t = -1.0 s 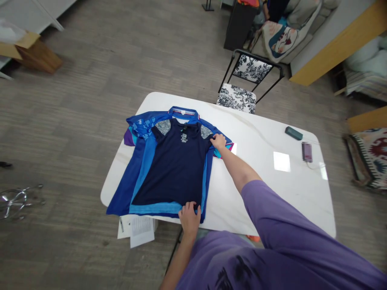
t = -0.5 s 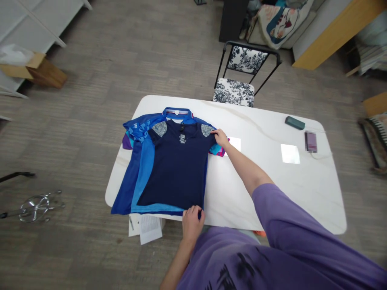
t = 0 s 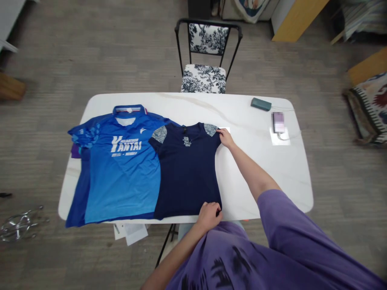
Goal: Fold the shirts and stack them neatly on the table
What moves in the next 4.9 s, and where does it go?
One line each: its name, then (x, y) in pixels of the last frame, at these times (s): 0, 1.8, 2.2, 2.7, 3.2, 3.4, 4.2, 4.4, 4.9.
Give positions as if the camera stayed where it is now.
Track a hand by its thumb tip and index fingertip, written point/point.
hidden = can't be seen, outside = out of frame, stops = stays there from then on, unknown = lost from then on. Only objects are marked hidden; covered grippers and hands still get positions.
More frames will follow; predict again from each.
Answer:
navy T-shirt with grey shoulders: (187, 172) (229, 169) (244, 171) (249, 171) (244, 167) (244, 167) (248, 173) (251, 173) (242, 167)
right hand: (220, 135)/(215, 131) (204, 213)/(203, 212) (228, 218)/(224, 213) (236, 211)/(235, 207) (244, 208)/(243, 203) (229, 212)/(229, 206) (271, 208)/(273, 208) (271, 210)/(270, 210) (247, 216)/(246, 214)

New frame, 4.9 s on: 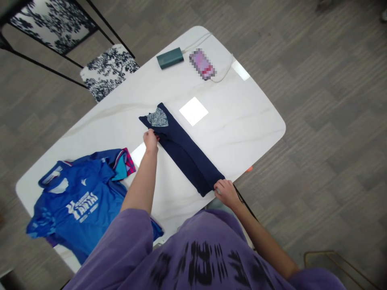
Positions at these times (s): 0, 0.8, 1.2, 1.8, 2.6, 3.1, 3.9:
navy T-shirt with grey shoulders: (184, 151) (179, 160) (185, 163) (199, 207) (178, 151) (184, 155) (194, 166)
left hand: (151, 128)/(152, 131) (176, 173)/(171, 171) (204, 202)/(203, 205) (213, 249)/(212, 252) (175, 168)/(168, 164) (190, 180)/(190, 183) (178, 166)/(176, 165)
right hand: (217, 191)/(215, 190) (220, 184)/(222, 181) (224, 188)/(223, 184) (251, 237)/(242, 227) (181, 136)/(182, 128) (204, 166)/(206, 162) (194, 156)/(193, 151)

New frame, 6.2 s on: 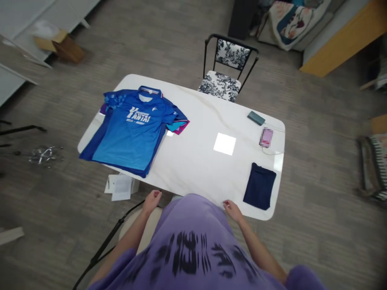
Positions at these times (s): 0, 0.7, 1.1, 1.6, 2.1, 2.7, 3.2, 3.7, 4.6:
light blue Yantai marathon T-shirt: (133, 130) (129, 130) (132, 130) (133, 129) (170, 145) (212, 157) stops
left hand: (161, 193)/(159, 194) (131, 164)/(133, 164) (131, 163)/(133, 163) (129, 164)/(131, 166) (183, 182)/(183, 183) (214, 170)/(215, 163) (195, 161)/(195, 151) (205, 126)/(204, 118) (212, 128)/(212, 118)
right hand: (223, 205)/(220, 206) (165, 116)/(169, 117) (163, 112)/(165, 113) (169, 109)/(167, 110) (204, 126)/(207, 121) (244, 159)/(248, 154) (218, 180)/(225, 170) (244, 139)/(250, 137) (228, 136)/(237, 129)

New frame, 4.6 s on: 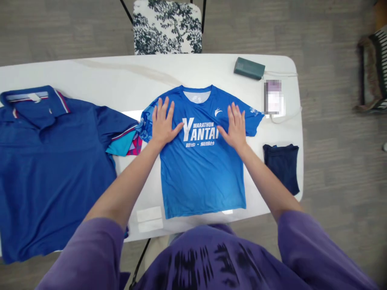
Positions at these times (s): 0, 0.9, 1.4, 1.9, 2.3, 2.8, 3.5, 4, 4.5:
light blue Yantai marathon T-shirt: (201, 151) (201, 151) (205, 159) (206, 164) (221, 167) (223, 169) (205, 162) (205, 158) (211, 160)
left hand: (184, 126)/(175, 106) (136, 145)/(130, 141) (132, 132)/(126, 134) (155, 120)/(145, 112) (214, 116)/(207, 110) (198, 160)/(197, 148) (184, 163)/(184, 148) stops
right hand: (219, 129)/(229, 109) (168, 229)/(171, 224) (167, 232)/(168, 230) (179, 240)/(174, 230) (201, 237)/(202, 225) (205, 224)/(207, 217) (167, 107)/(174, 103) (174, 93)/(178, 89) (212, 113)/(215, 113)

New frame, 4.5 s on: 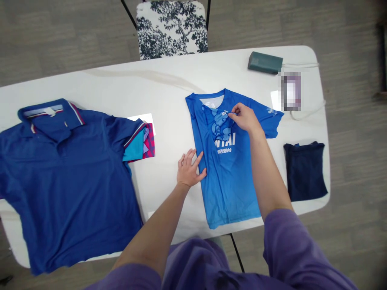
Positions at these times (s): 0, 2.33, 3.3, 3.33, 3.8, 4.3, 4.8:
light blue Yantai marathon T-shirt: (229, 164) (219, 157) (210, 154) (210, 155) (207, 156) (206, 154) (206, 152)
right hand: (230, 113)/(232, 113) (279, 227)/(279, 226) (241, 221)/(241, 215) (241, 217)/(240, 211) (230, 201)/(233, 194) stops

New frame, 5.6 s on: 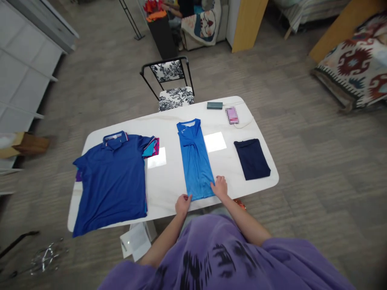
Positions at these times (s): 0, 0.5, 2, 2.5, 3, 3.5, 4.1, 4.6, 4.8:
light blue Yantai marathon T-shirt: (196, 161) (198, 161) (195, 158) (192, 153) (214, 176) (254, 160) stops
left hand: (192, 196)/(188, 199) (187, 206)/(181, 207) (180, 137)/(174, 136) (178, 140)/(175, 140) (193, 184)/(194, 178) (244, 145)/(239, 144) (200, 188)/(194, 187) unknown
right hand: (212, 183)/(215, 178) (208, 198)/(207, 194) (196, 134)/(201, 130) (193, 136)/(195, 135) (230, 181)/(233, 176) (271, 140)/(274, 136) (249, 148)/(249, 140) (223, 162)/(224, 155) (187, 172)/(190, 170)

